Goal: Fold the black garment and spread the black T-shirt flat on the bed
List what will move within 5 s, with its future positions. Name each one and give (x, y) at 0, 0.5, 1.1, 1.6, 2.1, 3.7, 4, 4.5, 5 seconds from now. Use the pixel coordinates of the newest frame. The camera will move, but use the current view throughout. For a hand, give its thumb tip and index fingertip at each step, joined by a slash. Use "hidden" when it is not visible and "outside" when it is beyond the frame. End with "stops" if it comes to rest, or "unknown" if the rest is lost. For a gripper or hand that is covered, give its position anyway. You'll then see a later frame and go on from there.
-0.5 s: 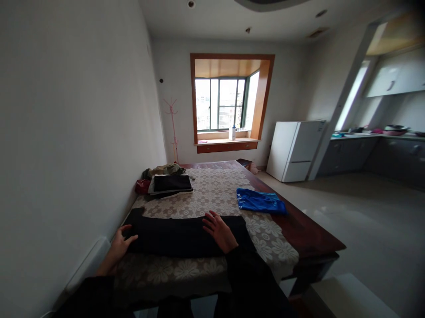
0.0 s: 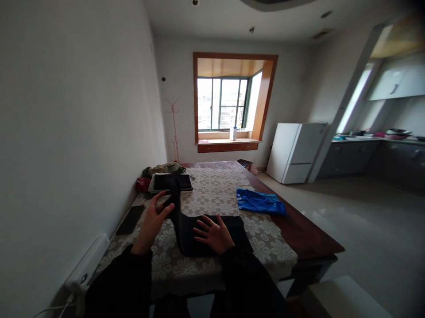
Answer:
plain black garment: (203, 233) (213, 230) (214, 233) (215, 236) (227, 234) (258, 195) (252, 181) (258, 200) (261, 201)
left hand: (171, 203)/(166, 193) (192, 231)/(192, 220) (197, 239)/(195, 225) (199, 221)/(199, 223) (216, 220)/(216, 215) (221, 201)/(220, 199) stops
right hand: (216, 217)/(200, 217) (222, 221)/(219, 221) (235, 231)/(235, 218) (237, 232)/(240, 218) (244, 233)/(241, 226) (268, 184)/(271, 186) (257, 168)/(258, 166) (268, 190)/(271, 193) (276, 196)/(279, 197)

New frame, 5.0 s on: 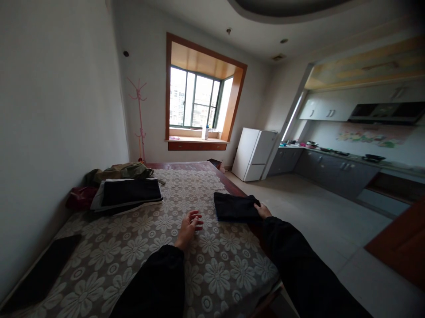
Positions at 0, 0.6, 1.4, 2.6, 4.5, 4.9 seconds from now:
black T-shirt with red print: (131, 192) (131, 192) (131, 192) hidden outside outside
left hand: (200, 216)/(198, 213) (202, 219)/(201, 215) (201, 218)/(200, 215) (160, 222)/(162, 223) outside outside
right hand: (252, 202)/(253, 202) (210, 207)/(210, 198) (231, 204)/(233, 197) unknown

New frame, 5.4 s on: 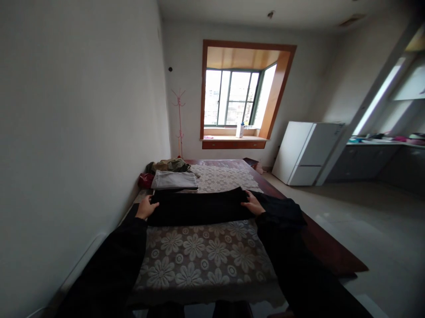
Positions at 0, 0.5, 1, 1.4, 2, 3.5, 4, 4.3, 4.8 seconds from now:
black T-shirt with red print: (199, 207) (197, 212) (200, 210) (199, 222) (201, 236) hidden (201, 271) (201, 267) (202, 255)
left hand: (157, 204)/(155, 197) (163, 203)/(164, 199) (159, 200)/(161, 198) (137, 234)/(134, 234) (158, 208)/(156, 208) unknown
right hand: (242, 204)/(242, 190) (233, 203)/(231, 198) (239, 200)/(236, 198) (264, 234)/(261, 234) (240, 205)/(244, 206) unknown

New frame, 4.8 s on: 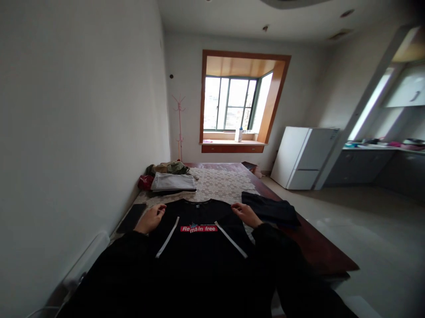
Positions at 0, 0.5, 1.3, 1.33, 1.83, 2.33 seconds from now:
black T-shirt with red print: (199, 254) (199, 247) (201, 245) (201, 245) (200, 248) (200, 248)
left hand: (164, 211)/(167, 210) (169, 201)/(168, 203) (173, 193)/(172, 194) (173, 194)/(173, 195) (184, 206)/(185, 199) (176, 211)/(175, 203)
right hand: (233, 210)/(230, 210) (226, 203)/(226, 203) (227, 197)/(225, 197) (226, 198)/(225, 198) (214, 206)/(212, 199) (224, 210)/(225, 202)

